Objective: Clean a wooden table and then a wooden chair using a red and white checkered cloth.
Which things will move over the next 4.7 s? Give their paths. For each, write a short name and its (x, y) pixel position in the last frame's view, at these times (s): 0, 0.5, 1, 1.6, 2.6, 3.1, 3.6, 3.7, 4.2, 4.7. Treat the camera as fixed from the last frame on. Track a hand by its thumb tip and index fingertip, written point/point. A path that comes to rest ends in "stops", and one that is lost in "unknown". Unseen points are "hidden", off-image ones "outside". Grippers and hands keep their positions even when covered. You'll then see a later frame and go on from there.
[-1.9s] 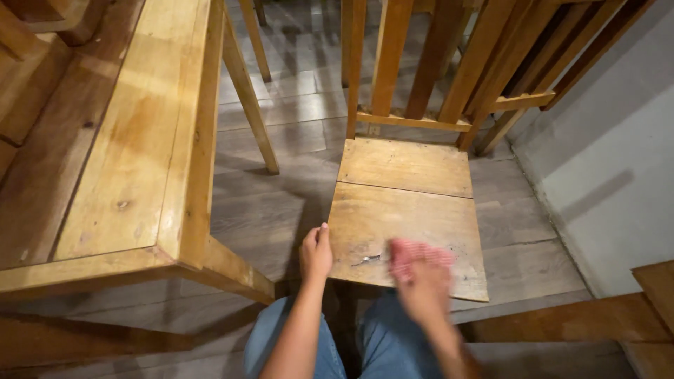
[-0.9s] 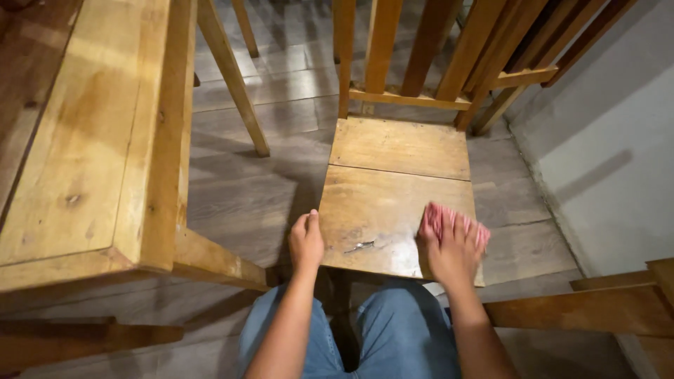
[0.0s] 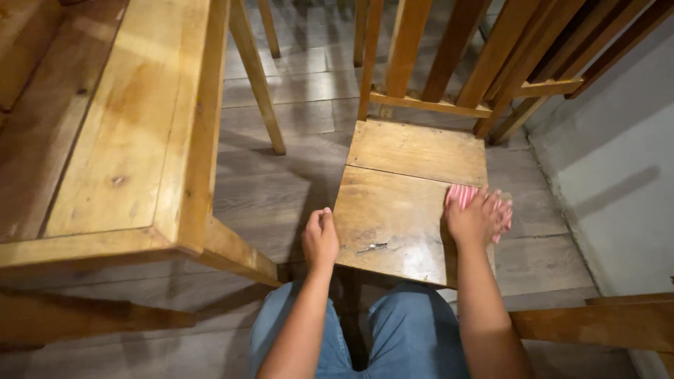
red and white checkered cloth: (474, 204) (362, 233) (441, 187) (424, 237) (454, 217) (370, 257) (416, 198) (379, 197) (451, 235) (343, 203)
right hand: (449, 202)/(477, 186) (342, 252)/(348, 223) (420, 189)/(438, 173) (409, 244)/(424, 221) (434, 220)/(452, 203) (364, 270)/(371, 239) (405, 205)/(420, 188) (369, 209)/(383, 189) (434, 242)/(452, 224) (339, 214)/(345, 191)

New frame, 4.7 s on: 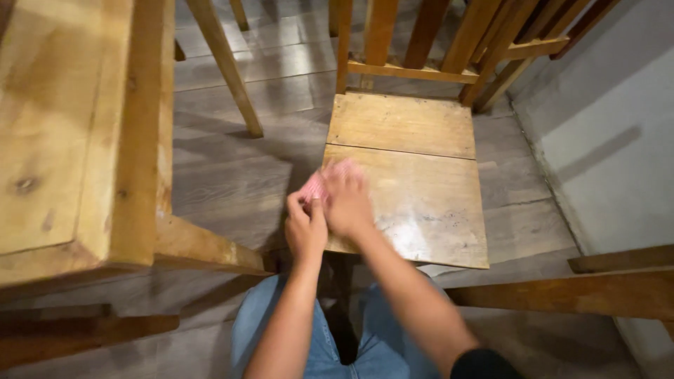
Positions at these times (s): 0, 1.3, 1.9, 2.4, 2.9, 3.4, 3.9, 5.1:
red and white checkered cloth: (326, 182) (355, 98) (332, 117) (325, 174) (423, 215) (349, 208) (454, 200) (363, 212)
left hand: (315, 194)/(304, 195) (327, 190)/(312, 195) (325, 192)/(315, 198) (316, 195)/(299, 190) (316, 196)/(307, 196) (316, 194)/(311, 197) (335, 197)/(316, 196) (337, 196)/(322, 193)
right hand: (324, 194)/(327, 169) (344, 104)/(358, 82) (319, 130)/(340, 99) (315, 192)/(326, 158) (413, 227)/(430, 199) (334, 230)/(346, 197) (434, 210)/(457, 189) (347, 232)/(361, 200)

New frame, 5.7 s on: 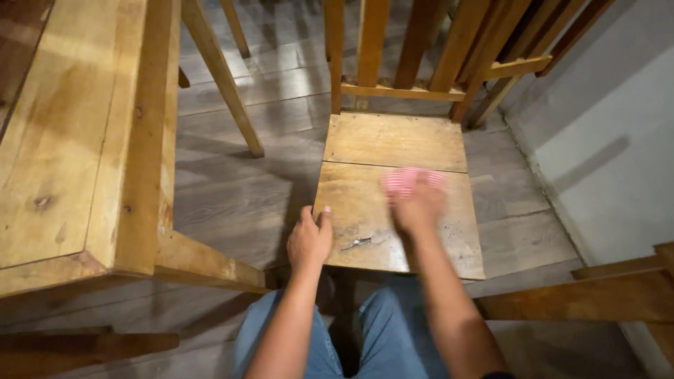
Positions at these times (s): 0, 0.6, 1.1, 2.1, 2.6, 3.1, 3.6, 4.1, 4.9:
red and white checkered cloth: (411, 183) (448, 227) (331, 190) (419, 132) (314, 164) (347, 230) (423, 155) (310, 152) (358, 374)
left hand: (327, 209)/(309, 206) (328, 209)/(311, 206) (324, 208)/(304, 204) (327, 210)/(305, 204) (318, 209)/(291, 198) (309, 211)/(281, 198) (308, 209)/(284, 199) (299, 206)/(280, 196) outside
right hand: (394, 194)/(425, 174) (428, 239)/(454, 215) (328, 203)/(340, 174) (403, 138)/(427, 120) (303, 181)/(308, 155) (341, 246)/(343, 217) (408, 160)/(424, 141) (305, 175)/(305, 142) outside/(347, 371)

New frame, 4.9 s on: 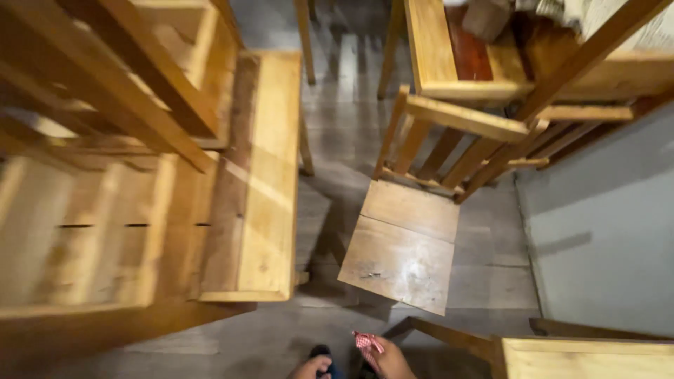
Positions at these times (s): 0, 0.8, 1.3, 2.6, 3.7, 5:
red and white checkered cloth: (369, 342) outside (292, 306) (222, 259) stops
wooden chair with slatted back: (413, 208) (413, 208) (413, 208) (413, 208) (426, 222) (377, 280)
left hand: (332, 371)/(334, 355) outside/(354, 349) (282, 330)/(273, 295) (312, 216)/(311, 208) (422, 126)/(414, 124) (310, 259)/(319, 248)
right hand: (366, 347)/(360, 340) (393, 374)/(370, 350) (309, 309)/(300, 307) (389, 203)/(384, 194) (526, 153)/(532, 153) (474, 230)/(475, 252)

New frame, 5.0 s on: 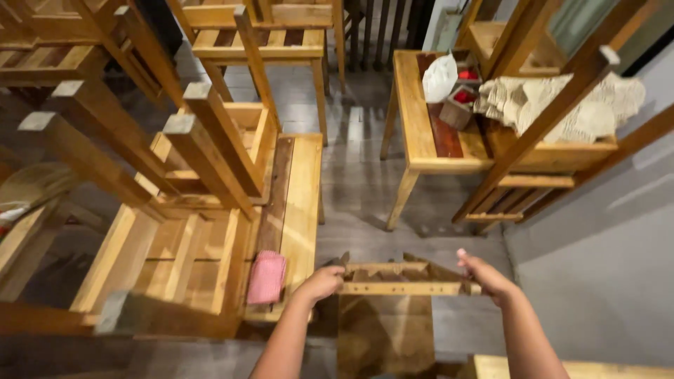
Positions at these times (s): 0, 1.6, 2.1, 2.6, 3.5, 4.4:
wooden chair with slatted back: (390, 305) (406, 267) (399, 271) (394, 274) (382, 280) (381, 253)
left hand: (341, 279)/(347, 272) (368, 273)/(359, 257) unknown
right hand: (460, 256)/(463, 274) (459, 264)/(451, 260) unknown

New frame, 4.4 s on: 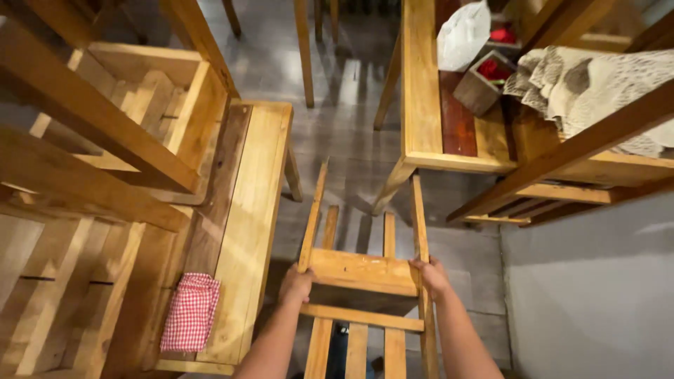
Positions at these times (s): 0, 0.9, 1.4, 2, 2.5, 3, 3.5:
wooden chair with slatted back: (363, 277) outside outside outside outside outside outside
left hand: (314, 267)/(309, 268) outside outside outside outside outside outside
right hand: (411, 259)/(413, 258) outside outside outside outside outside outside

